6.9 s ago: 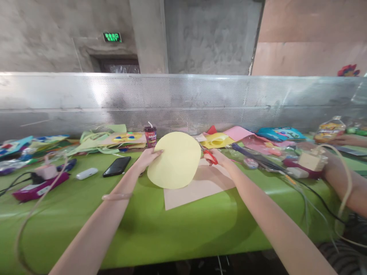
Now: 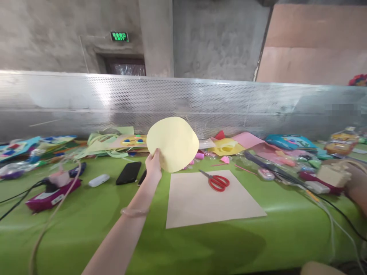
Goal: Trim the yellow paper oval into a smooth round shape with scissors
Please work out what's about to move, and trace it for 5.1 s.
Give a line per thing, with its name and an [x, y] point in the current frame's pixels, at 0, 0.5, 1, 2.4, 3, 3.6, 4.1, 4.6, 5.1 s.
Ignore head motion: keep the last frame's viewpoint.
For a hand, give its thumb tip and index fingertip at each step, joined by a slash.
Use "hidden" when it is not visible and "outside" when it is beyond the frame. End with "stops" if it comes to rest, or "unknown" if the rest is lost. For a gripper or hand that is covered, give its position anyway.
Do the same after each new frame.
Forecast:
yellow paper oval: [173, 144] [171, 144] [164, 137] [185, 150] stops
red-handled scissors: [216, 181] [216, 181] [212, 180] [218, 156] [215, 161] stops
left hand: [158, 150]/[159, 150] [158, 152]/[157, 150] [164, 153]/[158, 147] [178, 157]/[176, 154] [180, 158]/[179, 155] stops

